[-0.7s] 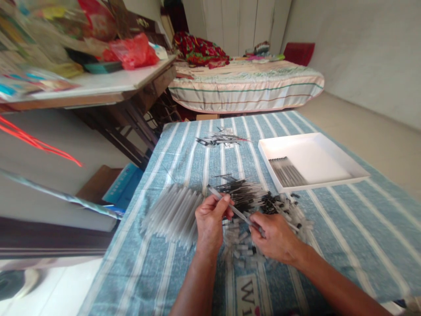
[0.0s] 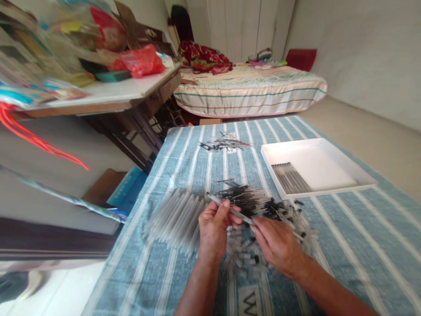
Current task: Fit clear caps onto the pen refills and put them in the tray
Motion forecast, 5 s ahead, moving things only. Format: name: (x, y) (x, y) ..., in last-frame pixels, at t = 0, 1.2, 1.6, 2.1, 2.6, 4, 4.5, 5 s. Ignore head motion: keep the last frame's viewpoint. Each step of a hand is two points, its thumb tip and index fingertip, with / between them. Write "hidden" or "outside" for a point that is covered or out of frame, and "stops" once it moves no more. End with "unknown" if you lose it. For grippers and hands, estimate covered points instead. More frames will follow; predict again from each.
translucent grey pen: (232, 211) (246, 206) (302, 165) (300, 176) (305, 178) stops
translucent grey pen: hidden hidden hidden hidden hidden (210, 215) (207, 234) (212, 236)
left hand: (230, 202)/(232, 207) (246, 207)/(246, 207) (246, 206)/(243, 205) (231, 202)/(230, 201) (225, 206)/(228, 205) (215, 220)/(216, 223) (214, 249)/(214, 247) (223, 246)/(225, 245)
right hand: (256, 229)/(250, 225) (265, 219)/(259, 219) (313, 176)/(306, 174) (309, 181)/(305, 183) (309, 191)/(305, 190) (257, 217)/(255, 221) (248, 214)/(248, 216) (243, 215)/(242, 218)

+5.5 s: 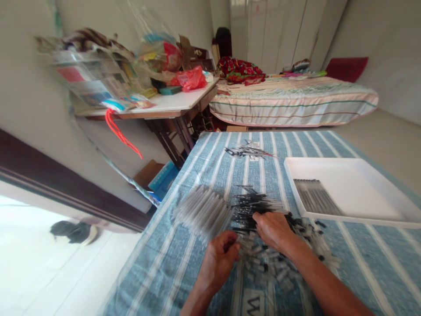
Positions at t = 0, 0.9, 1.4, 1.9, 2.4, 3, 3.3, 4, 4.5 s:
translucent grey pen: (230, 241) (231, 238) (238, 244) (242, 232) (254, 241) (256, 242) (256, 242) (263, 257) (265, 259)
left hand: (239, 245)/(240, 245) (237, 240)/(240, 239) (244, 249)/(249, 252) (247, 236)/(245, 233) (257, 247)/(257, 242) (259, 249)/(262, 247) (259, 248)/(262, 248) (261, 268)/(266, 275) (265, 268)/(269, 274)
right hand: (259, 224)/(258, 223) (262, 229)/(261, 235) (256, 242)/(255, 246) (270, 231)/(268, 227) (265, 234)/(261, 236) (264, 233)/(261, 236) (263, 236)/(261, 240) (265, 254)/(273, 272) (268, 256)/(274, 270)

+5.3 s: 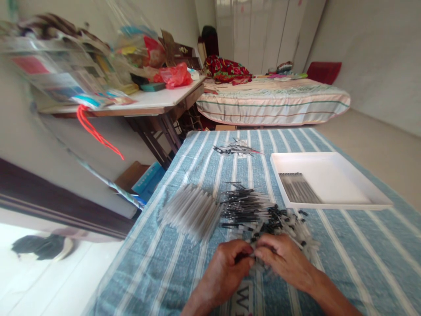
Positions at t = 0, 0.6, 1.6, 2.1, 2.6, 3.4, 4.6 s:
translucent grey pen: (251, 252) (247, 248) (217, 230) (228, 224) (228, 227) (229, 222) (313, 183)
clear pen cap: hidden hidden hidden (250, 238) (250, 239) (244, 231) hidden
left hand: (250, 261)/(255, 265) (246, 255)/(252, 257) (221, 223)/(219, 226) (223, 213)/(220, 212) (222, 216)/(219, 217) (228, 214)/(225, 218) (232, 228)/(231, 226)
right hand: (254, 251)/(260, 264) (252, 242)/(263, 259) (255, 231)/(255, 231) (251, 244)/(254, 246) (250, 245)/(252, 246) (248, 237)/(251, 244) (317, 189)/(315, 191)

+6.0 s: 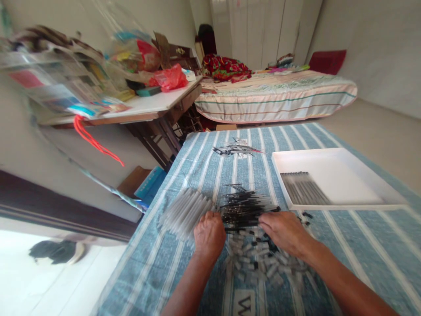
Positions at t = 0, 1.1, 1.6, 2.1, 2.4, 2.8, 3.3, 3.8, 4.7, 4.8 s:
translucent grey pen: (214, 216) (228, 231) (237, 239) (240, 225) (251, 218) (257, 225) (259, 229) stops
left hand: (217, 223)/(218, 224) (230, 236)/(239, 229) (241, 243)/(250, 239) (247, 231)/(246, 221) (256, 226)/(256, 210) (258, 233)/(262, 221) (261, 238)/(268, 226) (262, 241)/(270, 232) (262, 242)/(267, 241) (262, 241)/(267, 241)
right hand: (262, 224)/(264, 230) (272, 219)/(268, 223) (270, 229)/(263, 230) unknown

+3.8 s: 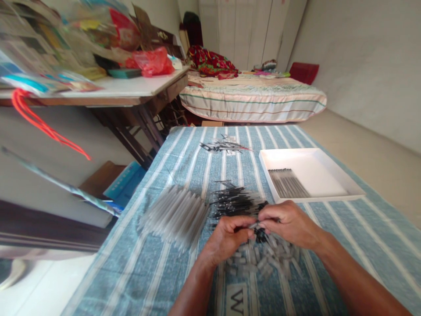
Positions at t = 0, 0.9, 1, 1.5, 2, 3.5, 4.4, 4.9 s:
translucent grey pen: (253, 226) (253, 227) (253, 227) (255, 227) (256, 228) (256, 231) (223, 217) (230, 220)
left hand: (255, 235)/(263, 226) (255, 236)/(260, 235) (255, 235)/(259, 235) (254, 236)/(259, 236) (256, 236)/(259, 236) (255, 233)/(255, 238) (219, 205)/(214, 207) (224, 206)/(219, 209)
right hand: (261, 222)/(263, 230) (257, 224)/(261, 232) (258, 226)/(257, 226) (256, 223)/(265, 235) (257, 222)/(268, 236) (267, 220)/(275, 235) (251, 247)/(251, 251) (251, 244)/(251, 250)

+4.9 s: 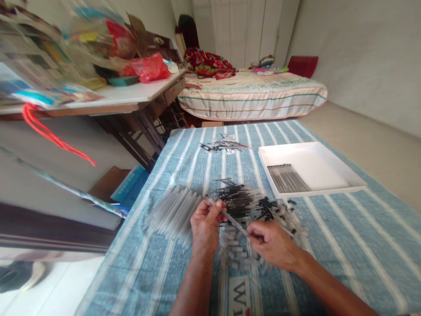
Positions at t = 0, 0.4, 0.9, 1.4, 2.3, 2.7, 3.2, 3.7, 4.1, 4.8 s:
translucent grey pen: (228, 216) (230, 215) (228, 215) (233, 213) (301, 176) stops
translucent grey pen: hidden hidden hidden hidden hidden hidden hidden hidden (204, 213) (229, 204)
clear pen cap: (251, 234) (253, 231) (244, 227) hidden hidden hidden hidden hidden hidden hidden
left hand: (222, 203)/(218, 206) (224, 203)/(224, 207) (225, 203)/(225, 208) (233, 205)/(233, 210) (223, 213)/(223, 217) (203, 216)/(203, 217) (200, 219)/(201, 220) (202, 217)/(201, 220) (206, 217)/(206, 222) (233, 209)/(231, 202)
right hand: (251, 238)/(250, 244) (249, 233)/(250, 239) (248, 232)/(243, 236) (243, 222)/(243, 228) (304, 178)/(306, 183) (305, 180)/(307, 184) (309, 177)/(309, 182) (283, 212)/(285, 222) (267, 224)/(267, 232) (253, 236)/(254, 240)

